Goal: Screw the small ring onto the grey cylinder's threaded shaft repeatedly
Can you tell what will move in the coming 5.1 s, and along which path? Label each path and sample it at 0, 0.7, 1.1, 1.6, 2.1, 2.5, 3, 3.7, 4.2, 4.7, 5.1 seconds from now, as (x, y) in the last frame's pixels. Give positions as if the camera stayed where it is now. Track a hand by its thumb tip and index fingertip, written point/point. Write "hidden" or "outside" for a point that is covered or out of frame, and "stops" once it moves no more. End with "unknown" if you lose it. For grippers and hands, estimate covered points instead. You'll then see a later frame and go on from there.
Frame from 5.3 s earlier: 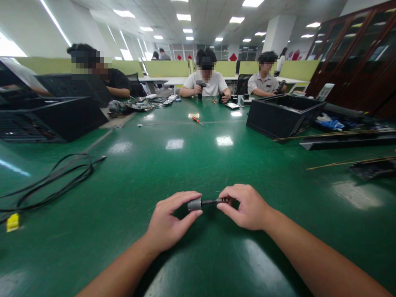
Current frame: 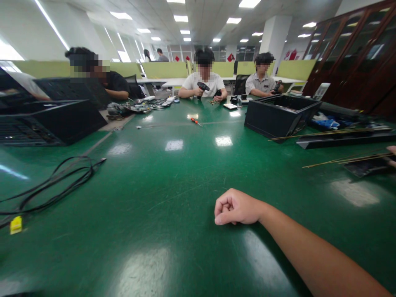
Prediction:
grey cylinder with threaded shaft and ring: hidden hidden (192, 231) (210, 210) (210, 206) stops
right hand: (214, 227)/(218, 223) (217, 229)/(224, 225) (220, 232)/(217, 215) (220, 228)/(215, 203) (217, 219)/(213, 206) (216, 216)/(212, 205) (213, 220)/(211, 209) (211, 211)/(211, 210) (212, 210)/(212, 209) (213, 210)/(214, 211) (213, 211)/(214, 211)

